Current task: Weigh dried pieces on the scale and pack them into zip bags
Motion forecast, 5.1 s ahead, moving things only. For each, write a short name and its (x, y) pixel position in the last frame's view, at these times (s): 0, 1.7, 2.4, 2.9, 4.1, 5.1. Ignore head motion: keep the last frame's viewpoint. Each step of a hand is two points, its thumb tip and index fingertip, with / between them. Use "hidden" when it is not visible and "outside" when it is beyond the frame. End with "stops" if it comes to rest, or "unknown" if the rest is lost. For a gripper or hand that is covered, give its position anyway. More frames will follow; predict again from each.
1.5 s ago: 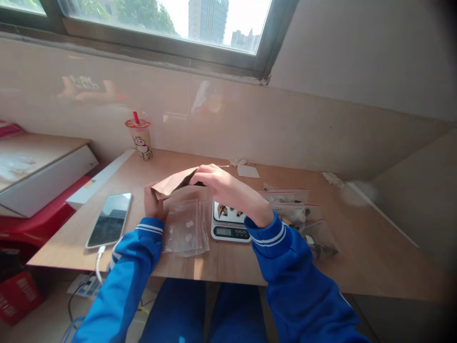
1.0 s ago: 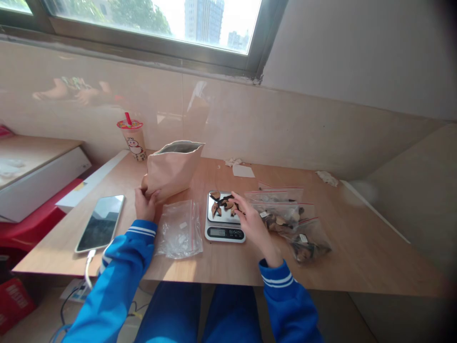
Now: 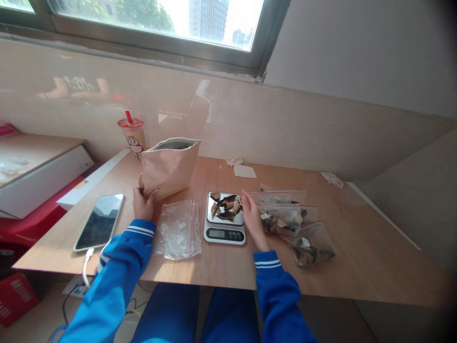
brown kraft paper pouch: (170, 170) (179, 195) (177, 187) (169, 172) (164, 171) (164, 171)
large tan dried piece: hidden hidden (198, 175) (258, 220) (255, 232) (252, 232)
left hand: (158, 190)/(145, 190) (156, 196)/(154, 186) (156, 196)/(155, 195) (161, 193)/(153, 191) (146, 203)/(143, 199) (143, 208)/(150, 207)

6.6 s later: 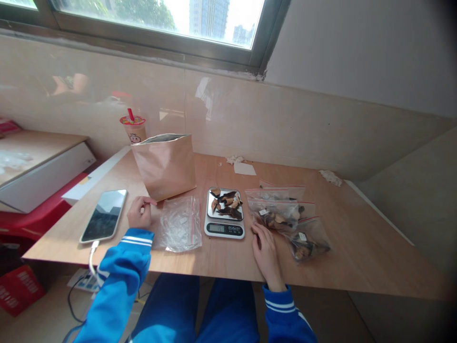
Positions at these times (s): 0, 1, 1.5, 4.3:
left hand: (148, 205)/(154, 205) (188, 232)/(189, 215) (181, 225)/(179, 223) unknown
right hand: (256, 237)/(250, 226) (257, 235)/(251, 227) (257, 237)/(250, 229) (223, 187)/(223, 188)

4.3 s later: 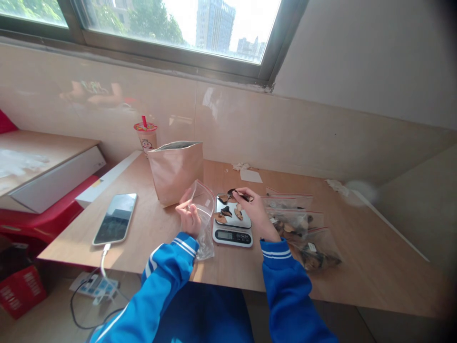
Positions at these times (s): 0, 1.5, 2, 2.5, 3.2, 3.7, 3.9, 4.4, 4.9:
bunch of dark and tan dried pieces: (231, 206) (233, 208) (226, 209) (228, 202) (203, 203) (206, 205) (200, 203) (198, 202) (194, 201)
right hand: (233, 194)/(233, 195) (195, 177)/(199, 183) (219, 205)/(220, 194) (225, 197)/(227, 200) (223, 183)/(215, 186) (229, 196)/(226, 191) (220, 199)/(214, 197) (214, 210)/(214, 198) (214, 193)/(209, 189)

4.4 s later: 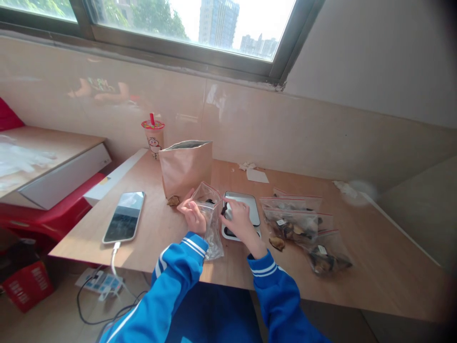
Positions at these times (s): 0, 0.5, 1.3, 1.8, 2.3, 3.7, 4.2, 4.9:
clear zip bag with red seal: (206, 204) (204, 203) (182, 207) (198, 203) (213, 206) (229, 233) stops
bunch of dark and tan dried pieces: (208, 202) (204, 201) (182, 206) (198, 206) (213, 210) (233, 237) stops
small tan dried piece: (174, 201) (174, 201) (187, 202) (196, 203) hidden hidden hidden hidden
left hand: (190, 201)/(190, 200) (184, 206)/(185, 204) (175, 216)/(176, 214) (185, 207)/(185, 206) unknown
right hand: (223, 210)/(223, 199) (224, 193)/(218, 189) (180, 200)/(172, 201) (215, 184)/(215, 175) (224, 209)/(227, 198) (258, 222)/(247, 221) (256, 229)/(250, 228) (261, 230)/(256, 228)

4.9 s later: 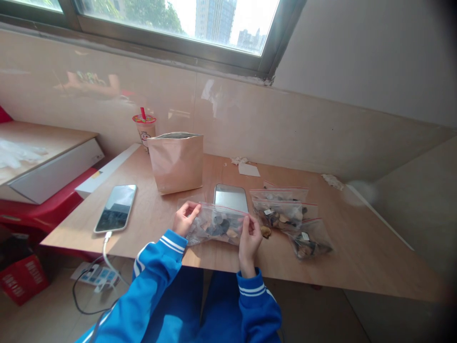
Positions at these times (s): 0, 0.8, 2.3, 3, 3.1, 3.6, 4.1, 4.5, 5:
clear zip bag with red seal: (219, 224) (220, 226) (220, 227) (218, 229) (218, 230) (217, 231) stops
bunch of dark and tan dried pieces: (221, 227) (223, 232) (220, 231) (218, 233) (219, 233) (217, 235) (217, 236) stops
left hand: (201, 206)/(199, 210) (206, 211)/(204, 211) (209, 214)/(207, 214) (212, 217)/(210, 218) (212, 217)/(210, 218) (213, 221)/(212, 220) (213, 221)/(211, 222) (215, 225)/(213, 225) (216, 229)/(216, 229)
right hand: (247, 218)/(244, 217) (245, 219)/(244, 217) (239, 220)/(237, 220) (234, 219)/(232, 219) (234, 220)/(232, 219) (227, 223)/(226, 220) (228, 224)/(226, 224) (223, 227)/(221, 228) (221, 230)/(221, 231)

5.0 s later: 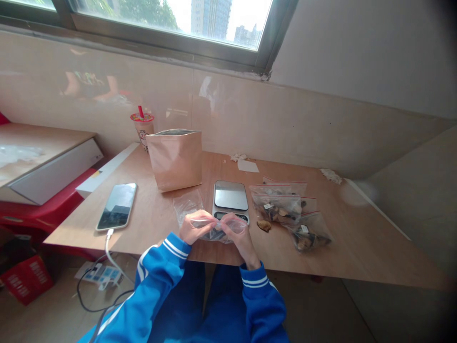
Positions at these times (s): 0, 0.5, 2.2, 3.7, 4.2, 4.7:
brown kraft paper pouch: (175, 161) (175, 161) (172, 157) (198, 197) (196, 198) (189, 181)
clear zip bag with red seal: (218, 228) (224, 224) (278, 203) stops
bunch of dark and tan dried pieces: (218, 232) (223, 228) (277, 209) stops
left hand: (216, 224)/(216, 223) (221, 216)/(222, 217) (176, 183)/(157, 171) (168, 180)/(163, 181) (166, 181)/(163, 179) unknown
right hand: (221, 224)/(221, 225) (225, 215)/(225, 219) (273, 209)/(272, 199) unknown

